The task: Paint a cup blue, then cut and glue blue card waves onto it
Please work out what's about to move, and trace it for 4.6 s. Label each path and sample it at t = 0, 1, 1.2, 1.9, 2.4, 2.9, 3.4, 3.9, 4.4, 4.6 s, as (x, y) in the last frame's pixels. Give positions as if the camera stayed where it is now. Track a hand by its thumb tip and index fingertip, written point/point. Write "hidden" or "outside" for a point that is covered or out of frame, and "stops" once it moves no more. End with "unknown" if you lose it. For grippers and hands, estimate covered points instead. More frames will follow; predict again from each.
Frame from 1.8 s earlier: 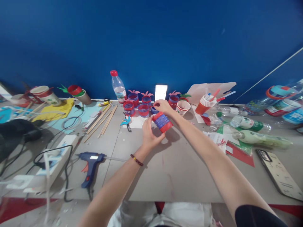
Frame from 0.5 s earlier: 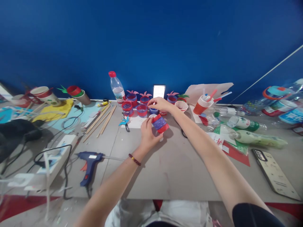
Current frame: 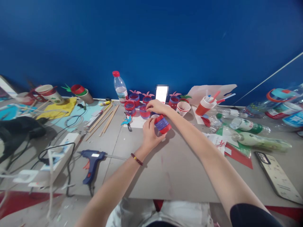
red cup with blue band: (162, 124) (146, 117) (147, 115) (145, 111) (146, 113) (143, 111) stops
blue cup with red band: (144, 112) (172, 97) (173, 97) (175, 96) (174, 98) (172, 107) (168, 123) (175, 132) (185, 146) (183, 145)
blue hot glue gun: (93, 161) (93, 161) (93, 161) (93, 161) (93, 161) (93, 161) (104, 161) (134, 138) (97, 154) (101, 151)
left hand: (165, 132)/(157, 117) (150, 123)/(144, 109) (148, 120)/(149, 108) (146, 115)/(147, 104) (147, 118)/(147, 106) unknown
right hand: (148, 111)/(147, 112) (181, 95)/(182, 96) (180, 96)/(181, 97) (182, 94)/(183, 96) (180, 96)/(181, 97) (178, 103)/(176, 105) (175, 118)/(175, 119) (183, 130)/(182, 128) (194, 147)/(192, 146) (192, 148)/(190, 147)

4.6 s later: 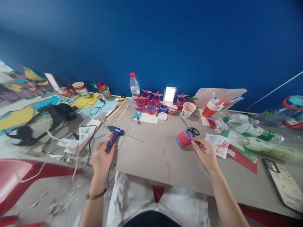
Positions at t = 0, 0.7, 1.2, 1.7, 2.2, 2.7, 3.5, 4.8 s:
blue cup with red band: (184, 139) (182, 140) (173, 145) (175, 144) (165, 128) (156, 124) stops
plastic pack of coloured card, green front: (239, 144) (239, 144) (239, 144) (239, 144) (239, 144) (239, 144) (242, 140) (263, 130)
left hand: (113, 144)/(109, 141) (114, 147)/(109, 139) (167, 165)/(165, 135) (171, 153)/(176, 135) (167, 135)/(166, 122) (157, 129)/(158, 119) (161, 131)/(161, 122) (162, 130)/(163, 124)
right hand: (192, 142)/(191, 142) (190, 144)/(188, 143) (182, 143)/(181, 144) (182, 137)/(180, 139) (193, 128)/(195, 136) (233, 146)/(228, 140) (244, 150)/(244, 150) outside/(301, 132)

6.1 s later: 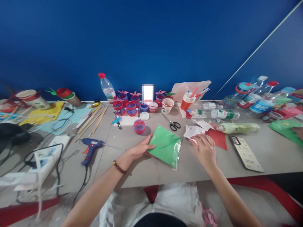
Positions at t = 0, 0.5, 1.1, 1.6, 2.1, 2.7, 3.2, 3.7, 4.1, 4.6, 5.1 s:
plastic pack of coloured card, green front: (165, 146) (165, 146) (166, 140) (170, 139) (166, 141) (167, 144) (167, 147) (166, 147) (165, 145) stops
white packet with red writing: (194, 132) (202, 131) (207, 127) stops
left hand: (158, 146)/(157, 135) (158, 146)/(157, 135) (157, 144)/(156, 132) (158, 148)/(161, 147) (163, 150)/(168, 146) (160, 147)/(165, 143) (159, 149)/(164, 144) (158, 150)/(163, 148) (158, 149)/(162, 148) (157, 147)/(161, 146) (157, 147)/(162, 144)
right hand: (192, 141)/(191, 140) (206, 135)/(204, 135) (195, 136)/(195, 129) (178, 141)/(178, 133) (180, 142)/(182, 137) (192, 135)/(192, 135) (194, 142)/(189, 142) (190, 142)/(188, 138) (186, 145)/(186, 140) stops

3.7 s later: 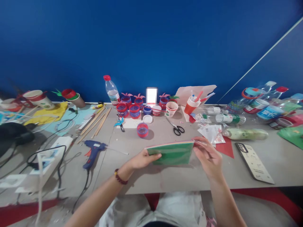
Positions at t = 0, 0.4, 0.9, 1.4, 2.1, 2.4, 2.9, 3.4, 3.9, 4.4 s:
right hand: (195, 149)/(193, 144) (191, 152)/(191, 146) (190, 151)/(190, 146) (190, 153)/(190, 147) (195, 152)/(192, 153) (194, 147)/(193, 148) (191, 148)/(190, 147) (192, 144)/(188, 143) stops

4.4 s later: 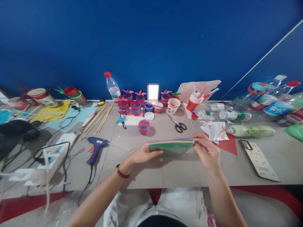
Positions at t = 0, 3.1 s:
left hand: (164, 152)/(168, 149) (160, 138)/(166, 142)

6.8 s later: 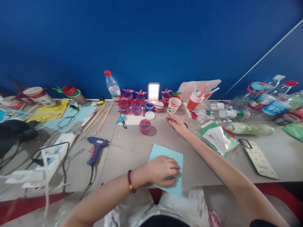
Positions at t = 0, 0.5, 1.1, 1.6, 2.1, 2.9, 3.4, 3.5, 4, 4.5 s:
light blue card sheet: (166, 167) (168, 157) (186, 160) (195, 157) (190, 155) (183, 150) stops
small blue paper cutout: (122, 119) (122, 119) (122, 119) (122, 119) (122, 119) (122, 119) (122, 119) (122, 119) (120, 118) (183, 155)
left hand: (175, 181)/(178, 177) (175, 172)/(180, 159) (166, 150)/(167, 147) (171, 167)/(169, 145) (163, 162)/(167, 150) (153, 159)/(157, 150) (132, 135)/(129, 136) (127, 127)/(124, 126) (121, 119)/(119, 120) (178, 160)/(182, 157)
right hand: (167, 121)/(165, 120) (167, 124)/(164, 124) (191, 151)/(179, 146) (197, 157)/(196, 146) (193, 154)/(189, 144) (189, 149)/(178, 142) (184, 146)/(178, 142) (185, 146)/(180, 143) (190, 143)/(184, 143) (192, 143)/(187, 141)

